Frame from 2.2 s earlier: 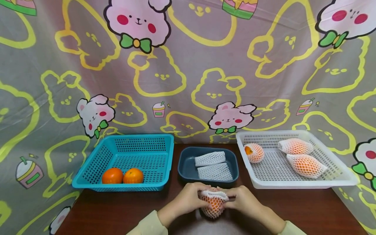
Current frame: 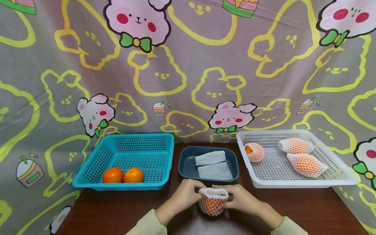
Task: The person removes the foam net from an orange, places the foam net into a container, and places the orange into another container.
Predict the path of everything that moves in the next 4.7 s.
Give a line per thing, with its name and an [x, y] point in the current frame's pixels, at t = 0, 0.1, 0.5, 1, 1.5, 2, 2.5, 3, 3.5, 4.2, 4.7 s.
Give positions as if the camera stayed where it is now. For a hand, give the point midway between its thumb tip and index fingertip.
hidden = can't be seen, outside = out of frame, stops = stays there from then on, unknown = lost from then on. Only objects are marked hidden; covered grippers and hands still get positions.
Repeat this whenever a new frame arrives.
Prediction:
orange: [211, 204] [210, 204] [210, 204] [210, 204] [210, 204] [208, 203] [208, 203] [209, 203] [209, 203] [209, 203] [204, 194]
white foam net: [213, 200] [212, 200] [213, 196] [214, 196] [214, 189] [219, 162] [214, 158] [211, 163] [211, 169] stops
left hand: [206, 195] [206, 194] [211, 192] [213, 200] [213, 204] [213, 201] [212, 203] [213, 203] [213, 203] [213, 203] [209, 192]

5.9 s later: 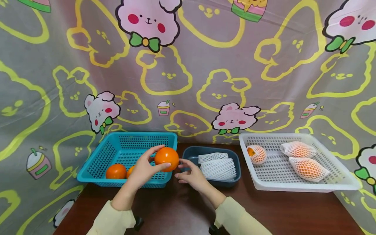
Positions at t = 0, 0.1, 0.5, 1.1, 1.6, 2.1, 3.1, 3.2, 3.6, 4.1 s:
orange: [166, 159] [163, 157] [158, 160] [160, 168] stops
left hand: [167, 154] [163, 154] [159, 157] [160, 168] [162, 170] [161, 170] [161, 160] [163, 160] [171, 156] [184, 155]
right hand: [176, 168] [174, 168] [170, 169] [170, 170] [170, 170] [170, 170] [176, 168] [177, 167] [186, 165] [207, 163]

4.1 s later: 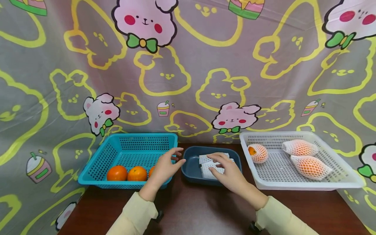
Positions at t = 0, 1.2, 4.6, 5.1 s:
orange: [311, 167] [311, 167] hidden [300, 164]
white foam net: [311, 167] [311, 167] hidden [297, 162]
left hand: [184, 155] [232, 175] [255, 170] [255, 170]
right hand: [208, 164] [287, 159] unknown

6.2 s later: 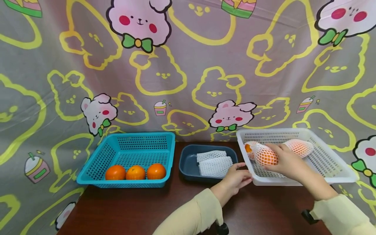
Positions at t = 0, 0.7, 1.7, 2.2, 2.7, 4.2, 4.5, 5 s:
orange: [267, 157] [252, 160] [228, 184] [223, 193] [219, 197] [221, 200] stops
white foam net: [264, 155] [249, 158] [227, 182] [220, 190] [217, 195] [221, 198] stops
left hand: [250, 169] [238, 178] [215, 183] [214, 188] [214, 190] [219, 190] [219, 188] [220, 191]
right hand: [264, 157] [248, 159] [225, 182] [220, 190] [216, 194] [220, 191] [221, 190] [223, 189]

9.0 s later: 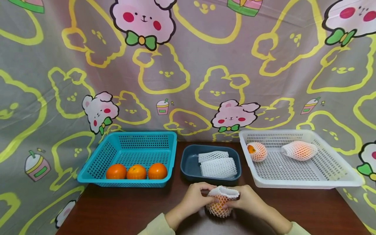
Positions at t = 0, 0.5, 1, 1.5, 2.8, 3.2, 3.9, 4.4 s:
white foam net: [222, 199] [220, 195] [219, 195] [221, 191] [216, 161] [208, 159] [202, 156] [202, 163]
right hand: [223, 200] [221, 196] [223, 196] [224, 193] [219, 167] [213, 158] [208, 154] [202, 166]

